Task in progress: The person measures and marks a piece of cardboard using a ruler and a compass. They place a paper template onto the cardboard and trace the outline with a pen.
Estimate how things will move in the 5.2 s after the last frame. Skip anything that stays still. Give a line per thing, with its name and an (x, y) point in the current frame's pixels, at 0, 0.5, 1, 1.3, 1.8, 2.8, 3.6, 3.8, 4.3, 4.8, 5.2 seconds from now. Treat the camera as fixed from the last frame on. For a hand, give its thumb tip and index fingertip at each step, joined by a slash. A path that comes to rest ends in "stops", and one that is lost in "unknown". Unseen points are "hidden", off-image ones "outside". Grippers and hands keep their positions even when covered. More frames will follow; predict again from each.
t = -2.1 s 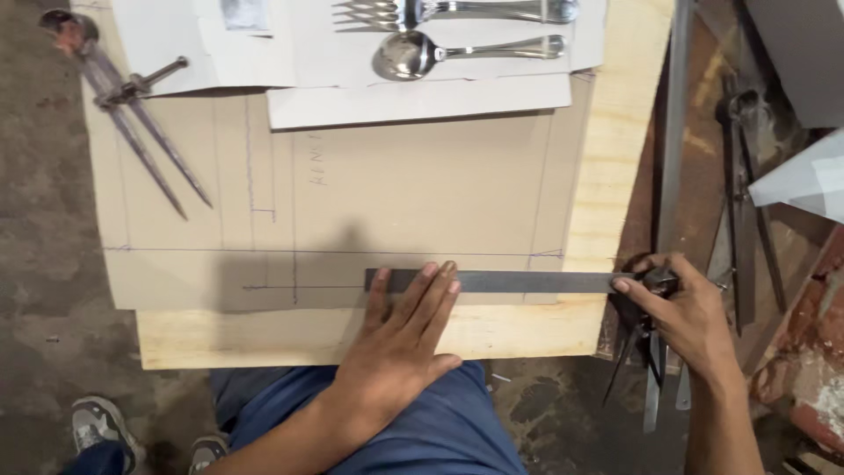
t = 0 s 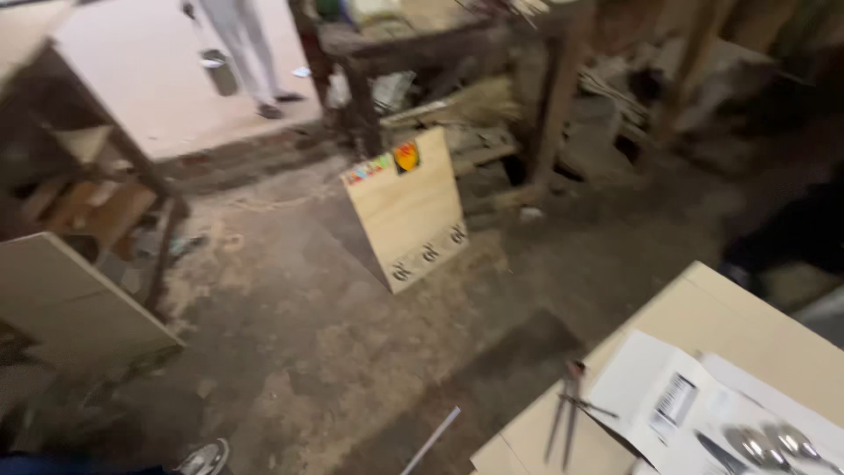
large black divider compass: hidden (676, 406) (687, 402) (695, 405) (703, 408) (670, 400) (662, 399) stops
left hand: (574, 455)/(591, 449) (654, 426)/(664, 427) (679, 435)/(690, 443) (690, 443)/(698, 449) (693, 446)/(704, 448) (669, 438)/(664, 443) (664, 437)/(660, 439) (670, 434)/(671, 433) stops

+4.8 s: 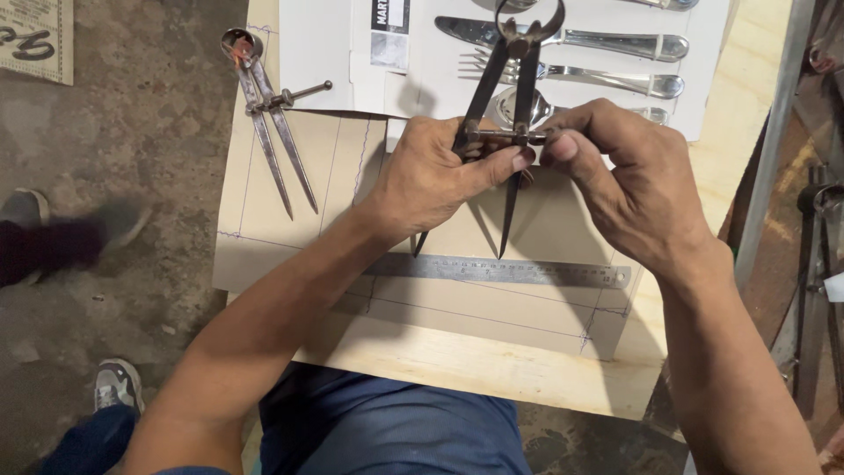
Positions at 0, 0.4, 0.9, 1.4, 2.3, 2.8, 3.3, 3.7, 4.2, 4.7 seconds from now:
steel ruler: (498, 270) (498, 270) (498, 270) (498, 270) (509, 210) (518, 218) (443, 206) stops
large black divider compass: (498, 119) (493, 117) (499, 118) (501, 113) (609, 172) (664, 187) (636, 185) (628, 186) (607, 214) (679, 297)
left hand: (519, 162)/(524, 155) (515, 164)/(525, 156) (514, 162)/(523, 153) (522, 159)/(532, 151) (452, 256)/(455, 245) (432, 233)/(434, 220) (487, 278)/(490, 266) (481, 278)/(484, 270) (454, 272)/(451, 265) (489, 292)/(499, 267)
right hand: (552, 139)/(551, 133) (544, 154)/(549, 126) (547, 146)/(551, 124) (539, 140)/(553, 108) (621, 114)/(664, 52) (679, 106)/(727, 53) (650, 118)/(690, 67) (642, 127)/(688, 74) (624, 169)/(674, 131) (670, 304)/(699, 213)

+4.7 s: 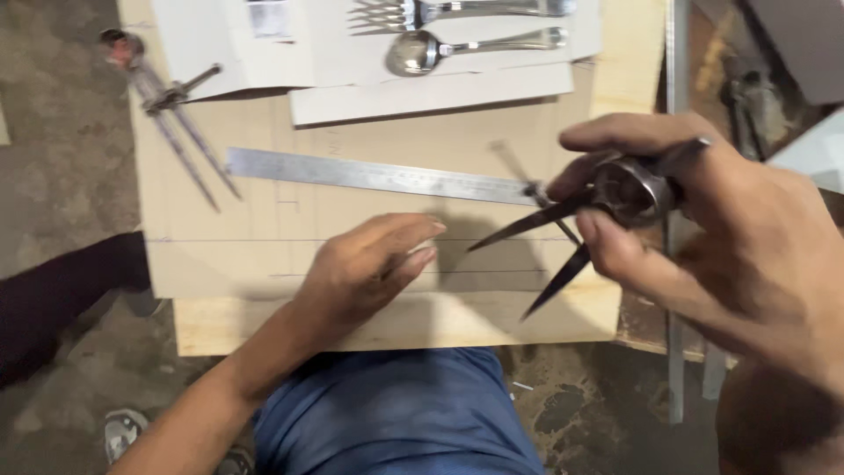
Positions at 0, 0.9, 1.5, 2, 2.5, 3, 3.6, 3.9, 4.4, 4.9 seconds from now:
large black divider compass: (580, 218) (579, 168) (519, 196) (518, 139) (513, 143) (487, 155) (488, 157) (493, 158) (533, 206) (590, 215)
left hand: (429, 258)/(432, 230) (460, 247)/(462, 230) (519, 247)/(506, 223) (524, 189)/(511, 180) (521, 198)/(516, 185) (503, 202)/(503, 197) (499, 202)/(500, 197) (502, 203)/(503, 198) (534, 230)/(528, 211) (486, 267)/(482, 242)
right hand: (575, 227)/(581, 128) (598, 179)/(594, 99) (549, 209)/(573, 130) (555, 185)/(562, 147) (551, 193)/(559, 150) (532, 198)/(537, 159) (526, 191)/(536, 169) (532, 198)/(539, 171) (572, 241)/(660, 125) (631, 222)/(613, 150)

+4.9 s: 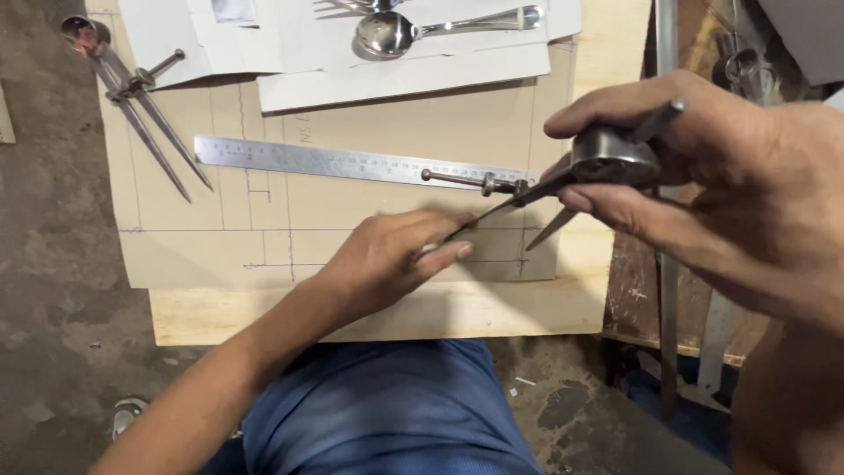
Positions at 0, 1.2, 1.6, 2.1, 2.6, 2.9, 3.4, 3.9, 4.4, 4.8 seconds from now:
large black divider compass: (551, 187) (506, 197) (476, 151) (534, 243) (547, 92) (466, 36) (441, 42) (434, 59) (451, 77) (487, 151)
brown cardboard sheet with drawn lines: (356, 125) (356, 125) (356, 125) (385, 120) (359, 34) (335, 76) stops
left hand: (465, 251)/(463, 227) (484, 276)/(478, 195) (478, 201)/(482, 193) (418, 280)/(397, 191) (404, 206)/(380, 111) (372, 168)/(374, 155) (389, 190)/(388, 183) (389, 193)/(386, 187) (385, 193)/(380, 185) (376, 189)/(377, 173)
right hand: (592, 193)/(569, 121) (526, 191)/(527, 123) (509, 166)/(554, 59) (553, 221)/(601, 164) (558, 31)/outside outside outside outside (435, 12)/outside (478, 85)/(503, 10)

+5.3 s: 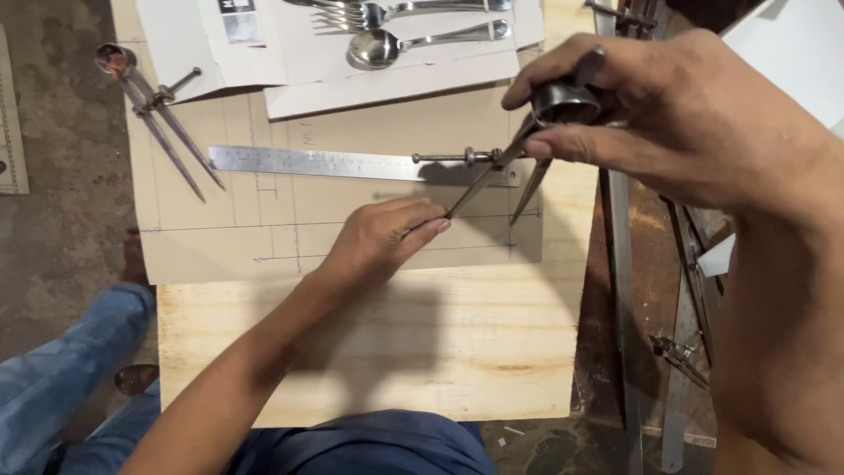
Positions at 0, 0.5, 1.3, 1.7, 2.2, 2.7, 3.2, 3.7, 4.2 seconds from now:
large black divider compass: (521, 152) (524, 150) (548, 193) (569, 183) (527, 166) (413, 104) (372, 99) (365, 103) (380, 111)
left hand: (443, 227)/(443, 211) (444, 228)/(443, 214) (306, 163)/(323, 161) (344, 214)/(355, 213) (354, 221)/(362, 216) (353, 221)/(352, 207) (358, 228)/(358, 222) stops
right hand: (544, 147)/(526, 84) (543, 145)/(534, 87) (560, 195)/(548, 133) (605, 151)/(622, 89) (543, 115)/(565, 77) (388, 61)/(409, 21) (334, 50)/(349, 5) (330, 54)/(351, 12) (344, 64)/(370, 24)

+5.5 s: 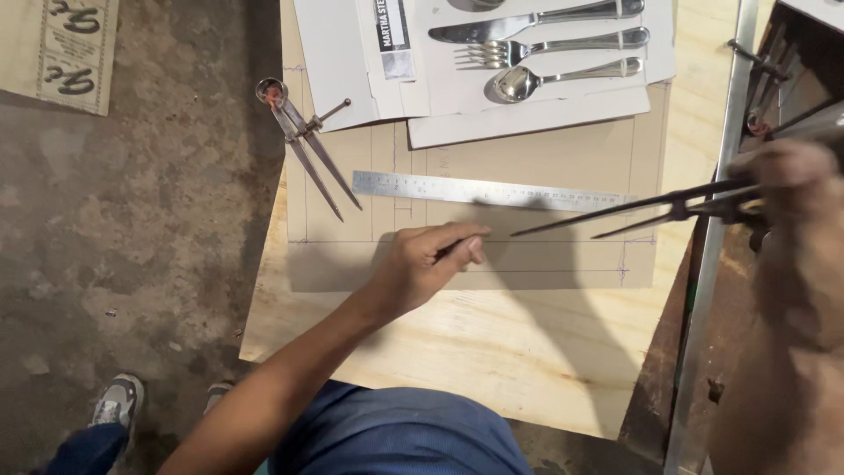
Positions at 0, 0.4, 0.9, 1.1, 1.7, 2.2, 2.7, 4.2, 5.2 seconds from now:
steel ruler: (491, 194) (491, 194) (491, 194) (491, 194) (491, 194) (491, 194) (491, 194) (491, 194) (510, 220)
large black divider compass: (699, 205) (654, 200) (640, 205) (660, 213) (649, 212) (644, 209) (644, 207) (619, 213) (649, 330)
brown cardboard sheet with drawn lines: (475, 156) (449, 163) (424, 171) (445, 174) stops
left hand: (468, 248)/(479, 231) (441, 237)/(446, 227) (494, 265)/(493, 258) (325, 151)/(310, 131) (496, 272)/(493, 261) (499, 272)/(495, 266) (499, 272)/(497, 264) (495, 270)/(492, 260) (405, 238)/(396, 231)
right hand: (758, 176)/(743, 173) (661, 161)/(709, 121) (609, 159)/(651, 118) (635, 166)/(682, 133) (620, 167)/(660, 133) (616, 170)/(659, 138) (620, 174)/(664, 144) (621, 190)/(668, 158) (625, 305)/(646, 252)

